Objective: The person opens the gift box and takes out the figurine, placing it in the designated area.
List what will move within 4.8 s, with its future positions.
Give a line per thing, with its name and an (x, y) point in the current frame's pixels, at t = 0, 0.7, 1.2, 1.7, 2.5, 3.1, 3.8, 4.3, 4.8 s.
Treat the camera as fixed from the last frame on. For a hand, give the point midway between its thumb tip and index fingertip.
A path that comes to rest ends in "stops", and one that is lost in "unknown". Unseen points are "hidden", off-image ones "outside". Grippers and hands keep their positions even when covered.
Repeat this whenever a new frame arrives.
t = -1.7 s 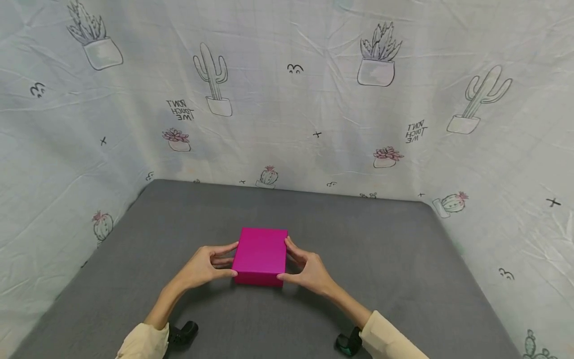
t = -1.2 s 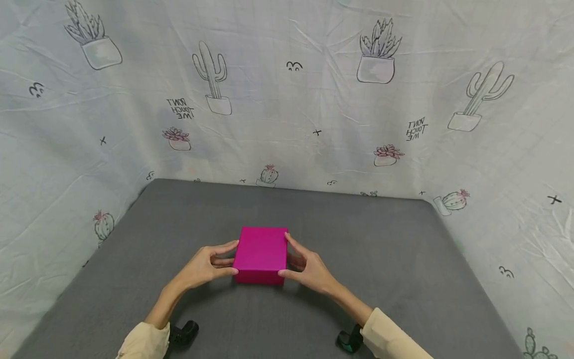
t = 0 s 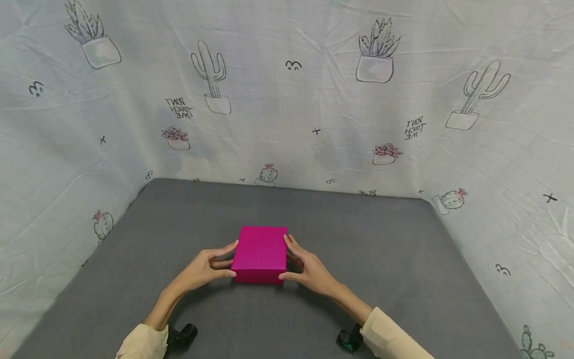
magenta gift box lid: (261, 248) (260, 246) (259, 243) (258, 240) (233, 231) (206, 227) (190, 227) (186, 228) (185, 230)
left hand: (233, 260) (232, 259) (231, 256) (229, 253) (202, 246) (177, 243) (160, 243) (154, 241) (159, 245)
right hand: (280, 257) (280, 258) (278, 255) (277, 248) (252, 236) (226, 232) (209, 227) stops

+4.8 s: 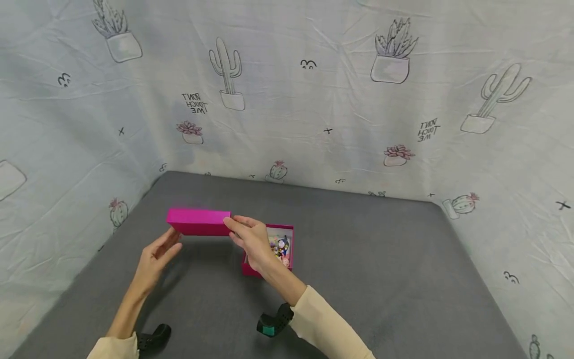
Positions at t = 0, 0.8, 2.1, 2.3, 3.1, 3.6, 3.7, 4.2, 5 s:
magenta gift box lid: (200, 221) (197, 238) (191, 241) stops
left hand: (174, 236) (163, 251) (161, 256) (161, 256) (156, 250) (192, 236) (204, 238) (238, 251) (245, 255)
right hand: (224, 220) (215, 240) (205, 250) (206, 251) (211, 244) (253, 225) (262, 229) (290, 231) (295, 245)

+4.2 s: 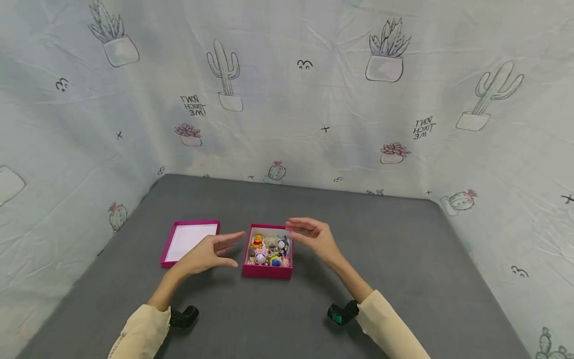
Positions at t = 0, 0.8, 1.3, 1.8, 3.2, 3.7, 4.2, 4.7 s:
pink-headed figurine in blue outfit: (260, 258) (260, 258) (260, 258) (260, 258) (261, 256) (261, 254) (261, 253) (277, 236)
right hand: (287, 230) (292, 244) (276, 244) (259, 246) (255, 252) (258, 255) (256, 255) (272, 238)

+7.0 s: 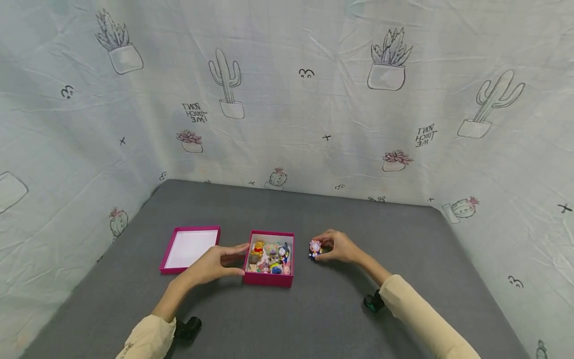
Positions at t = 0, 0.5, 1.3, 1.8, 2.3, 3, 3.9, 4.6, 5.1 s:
right hand: (311, 252) (313, 252) (327, 237) (313, 237) (293, 254) (284, 254) (278, 260) (277, 258) (279, 247)

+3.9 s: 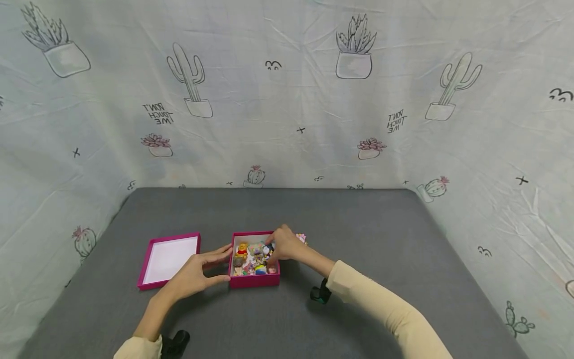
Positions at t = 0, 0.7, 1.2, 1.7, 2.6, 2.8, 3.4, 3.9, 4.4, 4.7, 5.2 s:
white and navy figurine: (267, 251) (266, 251) (266, 241) (270, 239) (293, 235) (301, 234) (319, 236) (327, 240) (322, 239) stops
right hand: (261, 257) (260, 255) (261, 245) (263, 242) (288, 237) (296, 236) (314, 238) (324, 241) (319, 239) stops

